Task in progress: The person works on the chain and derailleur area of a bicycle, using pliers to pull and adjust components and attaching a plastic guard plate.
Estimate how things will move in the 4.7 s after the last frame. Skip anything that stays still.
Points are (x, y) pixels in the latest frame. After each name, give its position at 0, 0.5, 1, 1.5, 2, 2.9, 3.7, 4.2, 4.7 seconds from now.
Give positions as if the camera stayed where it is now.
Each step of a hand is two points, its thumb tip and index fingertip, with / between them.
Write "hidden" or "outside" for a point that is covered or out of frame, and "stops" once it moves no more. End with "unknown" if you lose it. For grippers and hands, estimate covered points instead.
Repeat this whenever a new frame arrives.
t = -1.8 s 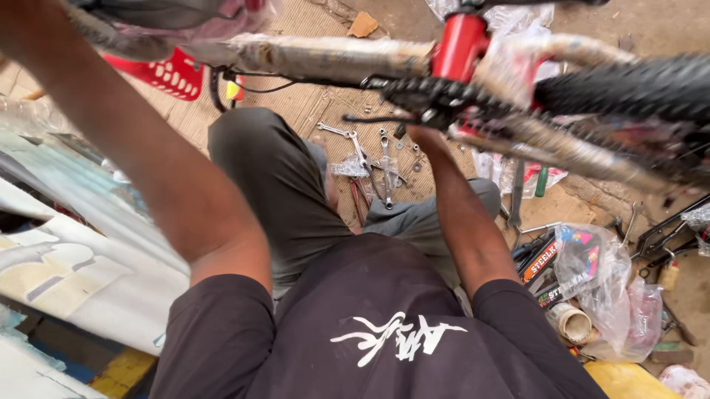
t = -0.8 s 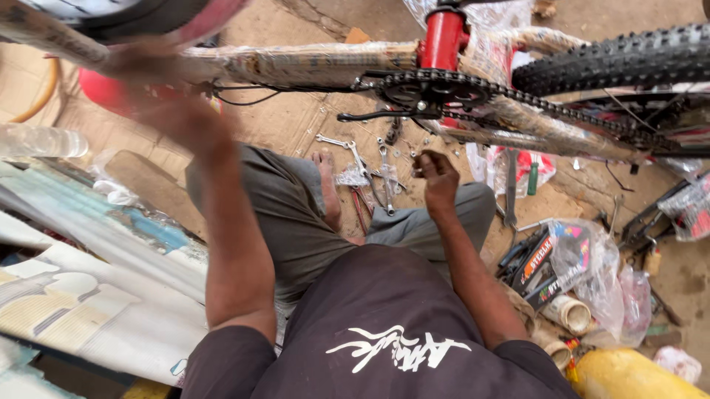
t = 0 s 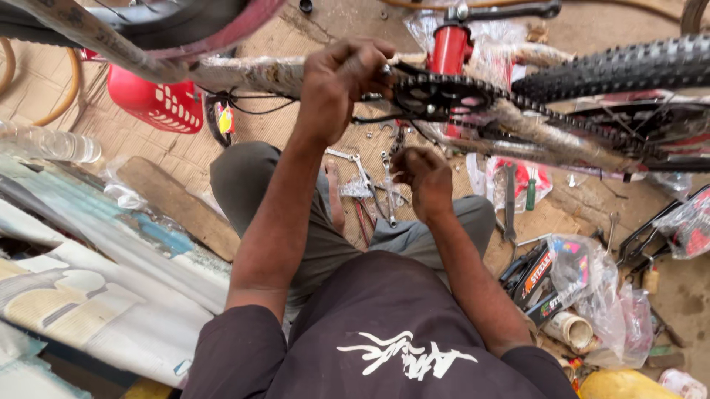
black metal bracket strip: hidden hidden hidden hidden hidden hidden (455, 65) (442, 74) (440, 71)
left hand: (367, 54)/(379, 56) (438, 78)/(436, 70) (447, 77)/(459, 58) (449, 78)/(459, 57) (454, 76)/(463, 55) (456, 79)/(465, 60) (412, 38)/(426, 22) (370, 86)/(377, 71) (371, 79)/(376, 86)
right hand: (411, 152)/(401, 153) (468, 57)/(485, 56) (463, 76)/(460, 65) (468, 71)/(459, 63) (468, 70)/(468, 53) (471, 87)/(457, 70) (505, 38)/(484, 41) (515, 47)/(500, 43) (520, 43)/(512, 42)

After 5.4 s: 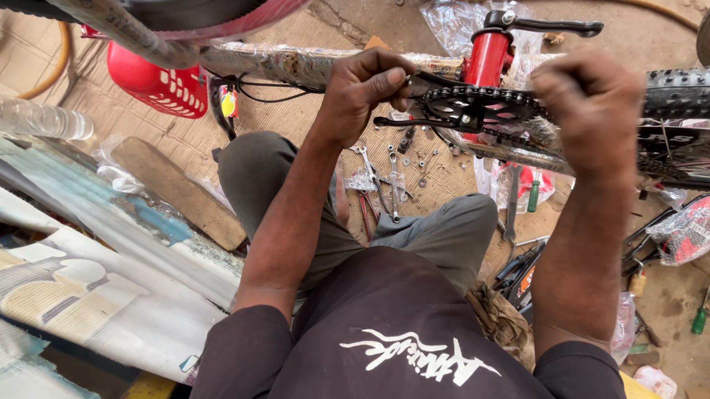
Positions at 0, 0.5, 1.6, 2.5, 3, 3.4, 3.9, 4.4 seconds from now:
left hand: (398, 76)/(408, 72) (394, 62)/(395, 77) (421, 66)/(401, 77) (424, 67)/(401, 76) (416, 59)/(412, 69) (417, 62)/(406, 71) (413, 61)/(406, 72) (409, 68)/(403, 77)
right hand: (558, 63)/(545, 82) (539, 83)/(541, 105) (539, 78)/(537, 99) (538, 82)/(539, 106) (535, 81)/(535, 106) (534, 86)/(536, 100) (539, 83)/(542, 102) (533, 86)/(534, 101)

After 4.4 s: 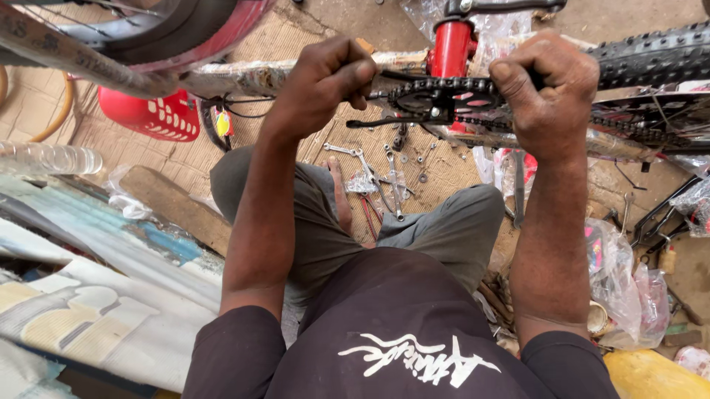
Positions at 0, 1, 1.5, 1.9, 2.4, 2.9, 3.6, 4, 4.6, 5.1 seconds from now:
steel pliers: hidden hidden (384, 178) (384, 178) (386, 171) (381, 187) (345, 137) (340, 129) stops
black metal bracket strip: (438, 80) hidden hidden (430, 71) (443, 67) (421, 67) (424, 73) (424, 74) (424, 77) (431, 78)
left hand: (371, 65)/(369, 74) (328, 164)/(343, 161) unknown
right hand: (497, 67)/(504, 81) (383, 191)/(385, 186) (358, 218)/(366, 201) (376, 180)/(379, 170) (385, 176)/(392, 165) (375, 227)/(366, 201) (329, 213)/(306, 165) (319, 210)/(294, 157) stops

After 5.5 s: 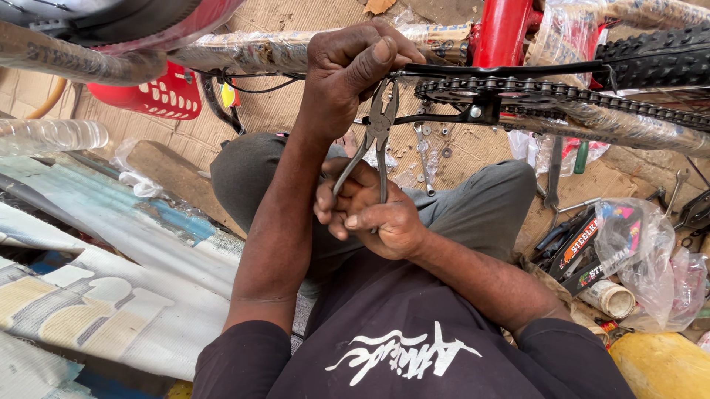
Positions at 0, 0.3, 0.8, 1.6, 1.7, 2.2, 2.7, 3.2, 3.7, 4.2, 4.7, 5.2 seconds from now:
steel pliers: (377, 127) (384, 132) (378, 128) (389, 131) (392, 131) (400, 126) (392, 120) (384, 119) (385, 130) (531, 184) (599, 151) (600, 145)
black metal bracket strip: (501, 71) (499, 71) (500, 73) (503, 73) (504, 71) (493, 67) (497, 65) (494, 62) (505, 54) (501, 64) stops
left hand: (384, 50)/(408, 63) (382, 53)/(407, 62) (386, 56)/(401, 69) (392, 66)/(403, 76) (388, 63)/(402, 74) (385, 63)/(402, 67) (376, 55)/(404, 58) (387, 60)/(410, 55) (381, 69)/(404, 44) (410, 79)/(423, 59) (422, 84)/(429, 60) (424, 78)/(424, 63)
right hand: (357, 223)/(327, 167) (373, 200)/(339, 175) (358, 205)/(326, 167) (375, 184)/(343, 179) (379, 183)/(347, 183) (396, 185)/(370, 189) (369, 202)/(341, 171) (351, 175)/(336, 171) (359, 205)/(339, 171) (504, 250)/(501, 192) (595, 235)/(562, 174) (591, 226)/(570, 164)

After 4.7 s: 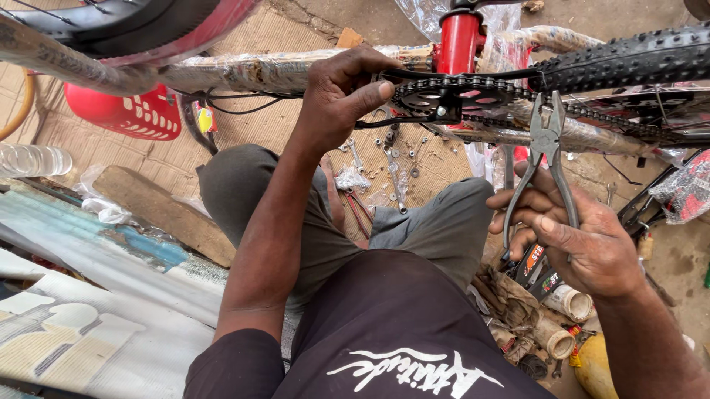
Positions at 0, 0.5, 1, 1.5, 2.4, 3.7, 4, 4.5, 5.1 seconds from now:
steel pliers: (544, 146) (544, 142) (539, 142) (528, 142) (403, 197) hidden (413, 225) stops
black printed chain guard: (538, 269) (538, 269) (538, 269) (538, 269) (538, 269) (538, 269) (618, 267) outside (690, 332)
left hand: (390, 91)/(396, 72) (393, 87)/(392, 75) (394, 91)/(392, 80) (392, 93)/(392, 80) (357, 66)/(379, 71) (412, 212)/(413, 210) (377, 182)/(379, 181) (307, 120)/(312, 131) (386, 231)/(383, 213)
right hand: (547, 218)/(516, 170) (543, 212)/(522, 162) (536, 208)/(516, 163) (522, 203)/(505, 161) (408, 213)/(406, 204) (509, 248)/(502, 249) (508, 241)/(517, 257) (596, 315)/(572, 295) (630, 328)/(612, 324)

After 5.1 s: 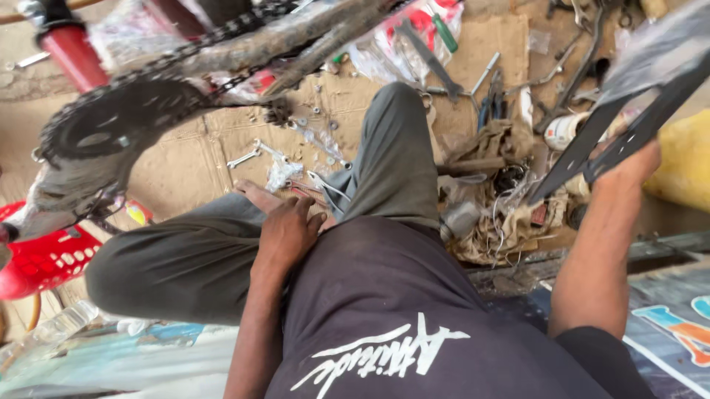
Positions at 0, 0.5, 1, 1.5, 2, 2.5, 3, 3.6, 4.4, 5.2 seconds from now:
black printed chain guard: (621, 111) (605, 107) (521, 62) (512, 40) (510, 10) outside outside outside (210, 55) (234, 51)
black crankset with chainring: (117, 120) (117, 120) (117, 120) (196, 82) (184, 86) (148, 104) (206, 60) (143, 92) (142, 101) (142, 101)
bicycle chain: (200, 47) (200, 47) (200, 47) (293, 3) (272, 7) (265, 12) outside outside hidden outside
left hand: (321, 211)/(311, 196) (309, 206)/(298, 189) (184, 167)/(143, 161) (264, 113)/(257, 117) (186, 128)/(201, 127) (171, 54)/(169, 53) (327, 67)/(328, 58) (174, 97)/(248, 81) (121, 135)/(136, 91) (159, 127)/(147, 91)
right hand: (665, 111)/(640, 122) (655, 127)/(622, 122) (461, 112)/(487, 109) (446, 122)/(477, 109) (446, 106)/(488, 81) (443, 89)/(483, 46) (475, 85)/(517, 45) (449, 94)/(485, 48) (374, 74)/(380, 45) (392, 38)/(380, 29)

